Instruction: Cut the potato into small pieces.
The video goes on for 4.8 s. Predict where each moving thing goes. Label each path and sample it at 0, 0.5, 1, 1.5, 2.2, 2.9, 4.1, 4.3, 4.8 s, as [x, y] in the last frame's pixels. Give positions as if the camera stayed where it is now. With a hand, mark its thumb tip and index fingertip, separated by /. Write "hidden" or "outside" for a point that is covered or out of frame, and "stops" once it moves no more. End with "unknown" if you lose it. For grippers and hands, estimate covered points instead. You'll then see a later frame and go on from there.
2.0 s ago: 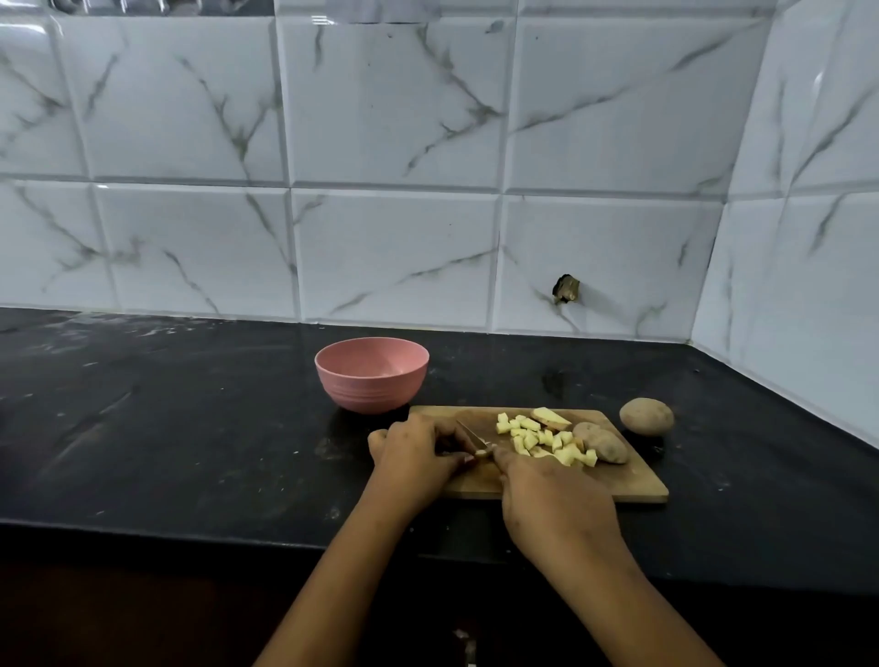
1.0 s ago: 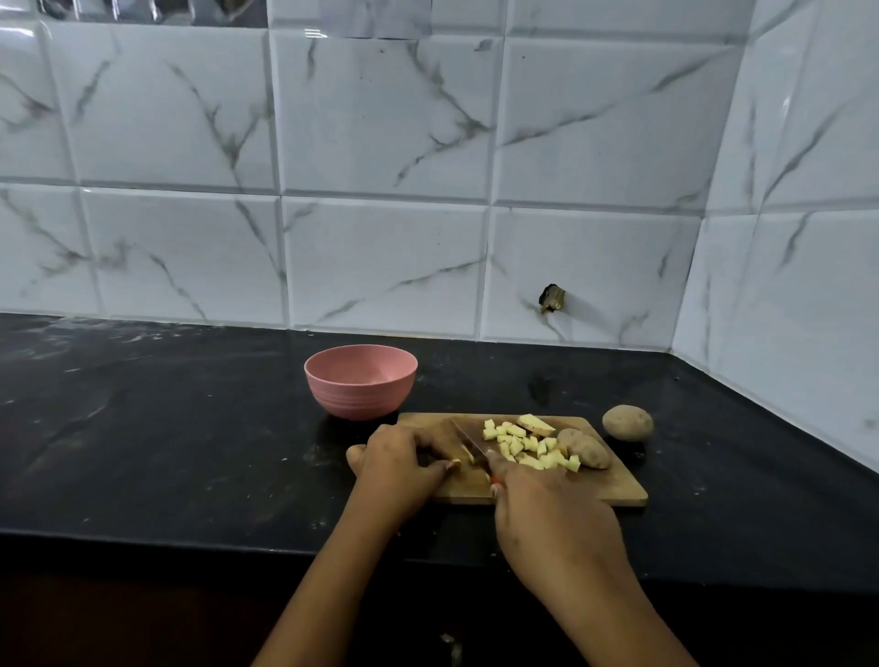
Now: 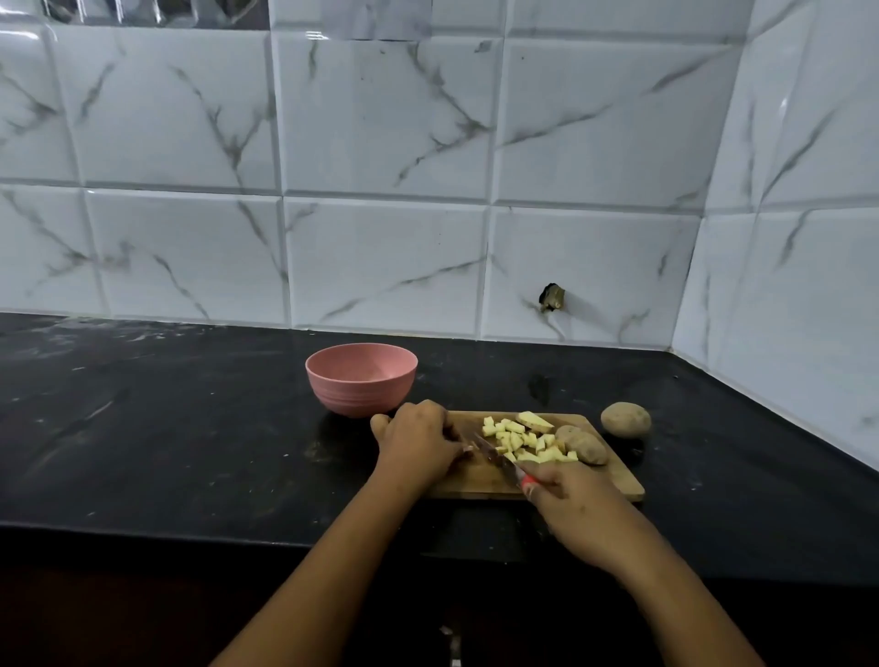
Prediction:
red-handled knife: [505, 465] [561, 441] [581, 437] [516, 475] [510, 457] [479, 458] [532, 445] [508, 458] [501, 456]
thick potato slice: [534, 421] [534, 421] [543, 417] [463, 402] [473, 449] [466, 450] [477, 449] stops
left hand: [468, 431]/[456, 428] [508, 406]/[505, 403] [548, 422]/[543, 414] [467, 379]/[457, 372] [478, 462]/[467, 430] [470, 455]/[466, 425] [487, 454]/[482, 422] [489, 456]/[479, 419] [471, 448]/[472, 420]
right hand: [518, 471]/[505, 454] [578, 457]/[563, 429] [599, 454]/[589, 425] [530, 483]/[510, 440] [523, 462]/[503, 421] [495, 476]/[474, 421] [539, 451]/[529, 423] [515, 463]/[503, 432] [513, 461]/[497, 429]

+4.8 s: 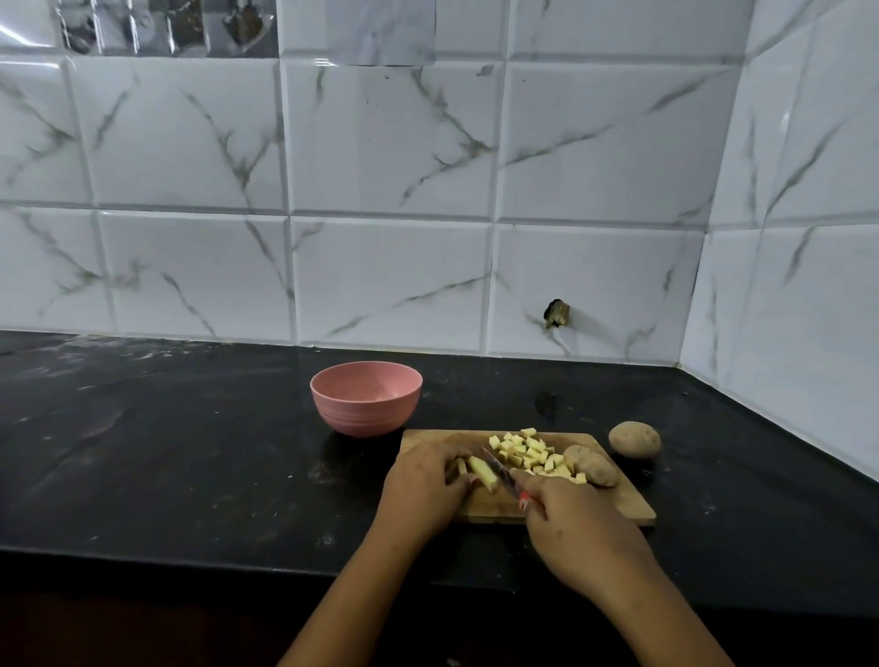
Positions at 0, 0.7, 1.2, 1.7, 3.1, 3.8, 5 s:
red-handled knife: [507, 479] [493, 475] [490, 474] [538, 487] [499, 488] [485, 491] [511, 483]
thick potato slice: [482, 473] [482, 471] [480, 471] [466, 445] [448, 442] stops
left hand: [476, 469]/[476, 441] [489, 473]/[477, 457] [478, 470]/[475, 470] [448, 442]/[476, 425] [478, 481]/[467, 489] [472, 479]/[467, 493] [452, 451]/[455, 447]
right hand: [519, 484]/[502, 451] [518, 502]/[486, 446] [513, 520]/[490, 480] [554, 492]/[529, 453] [521, 520]/[503, 463] [507, 538]/[493, 477] [528, 496]/[512, 448]

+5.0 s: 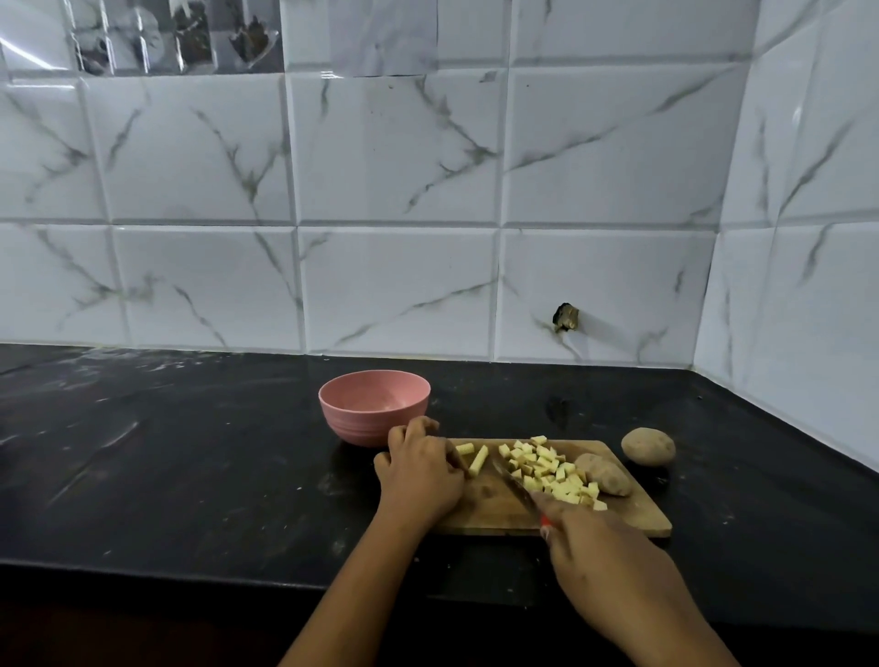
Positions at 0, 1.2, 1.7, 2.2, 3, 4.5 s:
red-handled knife: [522, 495] [490, 497] [487, 502] [470, 499] [510, 497] [494, 493]
thick potato slice: [463, 448] [463, 448] [463, 448] [463, 448] [454, 452] [457, 503]
left hand: [461, 461]/[464, 457] [475, 491]/[470, 490] [470, 491]/[463, 488] [465, 489]/[457, 491] [441, 451]/[456, 439] [467, 496]/[454, 465]
right hand: [539, 509]/[522, 459] [511, 529]/[487, 467] [518, 531]/[487, 467] [500, 569]/[474, 483] [527, 526]/[508, 467] [522, 544]/[494, 466]

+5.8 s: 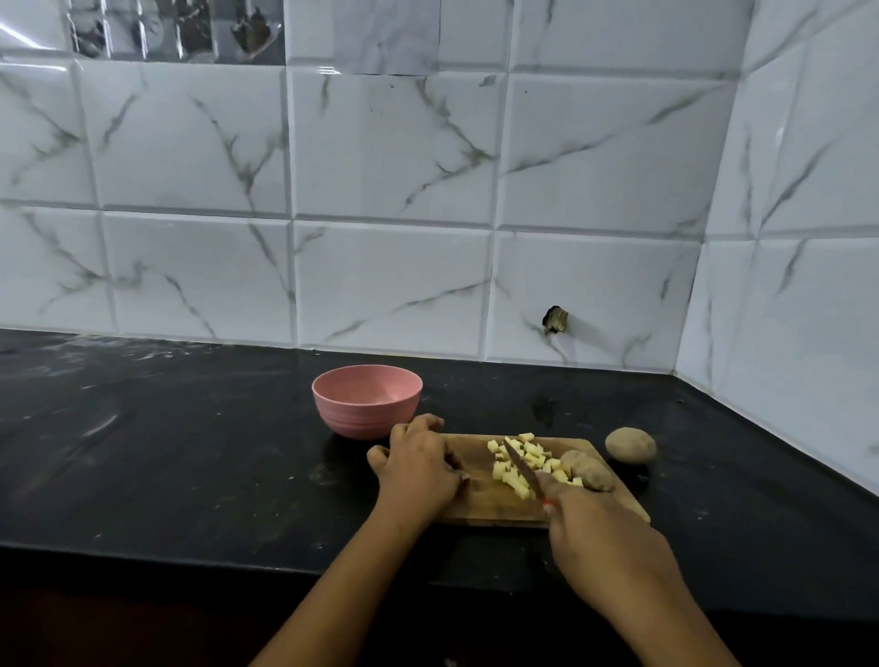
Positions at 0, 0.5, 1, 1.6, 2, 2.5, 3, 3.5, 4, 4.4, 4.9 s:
red-handled knife: [530, 477] [579, 462] [628, 454] [644, 453] [658, 454] [512, 484] [537, 481] [516, 485] [504, 471] [487, 470] [497, 494]
oblong potato: [588, 469] [588, 469] [588, 469] [588, 469] [602, 463] [458, 416] [481, 471] [482, 474] [474, 479] stops
left hand: [466, 468]/[461, 457] [506, 427]/[514, 426] [526, 434]/[543, 441] [578, 438]/[602, 445] [612, 459]/[614, 454] [462, 420]/[473, 407] [491, 472]/[485, 416] [490, 470]/[470, 445] [479, 482]/[469, 442] stops
right hand: [548, 499]/[528, 448] [590, 483]/[574, 459] [634, 479]/[626, 440] [647, 477]/[644, 440] [662, 474]/[662, 443] [527, 496]/[505, 457] [562, 514]/[535, 454] [534, 524]/[513, 460] [518, 506]/[509, 442] [502, 519]/[488, 450] [519, 547]/[497, 473]

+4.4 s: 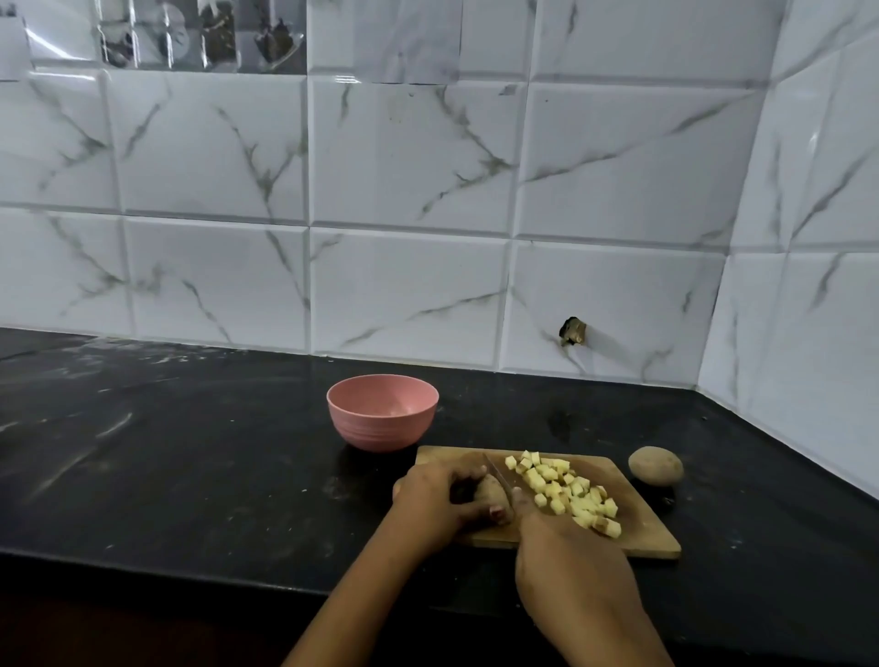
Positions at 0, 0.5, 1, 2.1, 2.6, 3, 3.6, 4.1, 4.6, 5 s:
red-handled knife: [507, 490] [518, 517] [543, 501] [516, 527] [502, 500] [510, 483] [489, 484] [487, 504] [513, 490] [557, 467]
left hand: [498, 505]/[487, 464] [498, 501]/[488, 464] [501, 495]/[489, 467] [494, 489]/[489, 469] [489, 488]/[489, 464] [489, 487]/[488, 465] [482, 485]/[490, 472] [475, 485]/[482, 469] [506, 499]/[492, 445] [503, 485]/[501, 447]
right hand: [523, 543]/[507, 468] [542, 574]/[518, 494] [558, 516]/[542, 476] [534, 577]/[512, 503] [514, 540]/[498, 480] [528, 520]/[510, 449] [506, 533]/[495, 460] [507, 540]/[490, 492] [524, 502]/[506, 468] [564, 492]/[566, 453]

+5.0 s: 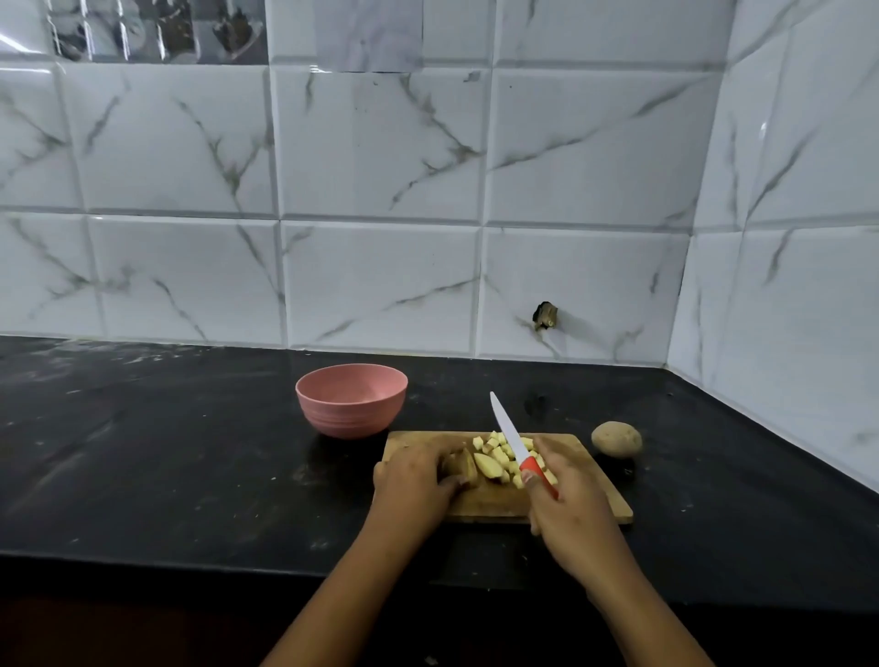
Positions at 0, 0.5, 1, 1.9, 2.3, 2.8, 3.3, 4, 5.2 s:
red-handled knife: [516, 443] [530, 443] [535, 441] [537, 444] [537, 444] [538, 442] [525, 447] [474, 500] [484, 511]
oblong potato: [460, 466] [462, 465] [460, 455] [457, 443] stops
potato end slice: [489, 466] [489, 466] [489, 466] [489, 466] [489, 467] [462, 450] [445, 477] stops
left hand: [466, 463]/[466, 427] [449, 448]/[480, 441] [475, 460]/[478, 428] [457, 441]/[478, 422] [492, 473]/[495, 446] [470, 442]/[467, 446] [452, 472]/[446, 461] [454, 486]/[451, 464] [449, 490]/[444, 462]
right hand: [521, 466]/[526, 429] [540, 469]/[541, 426] [547, 470]/[557, 414] [549, 469]/[571, 406] [550, 468]/[572, 405] [552, 466]/[575, 406] [536, 476]/[532, 432] [480, 527]/[478, 470] [495, 520]/[478, 519]

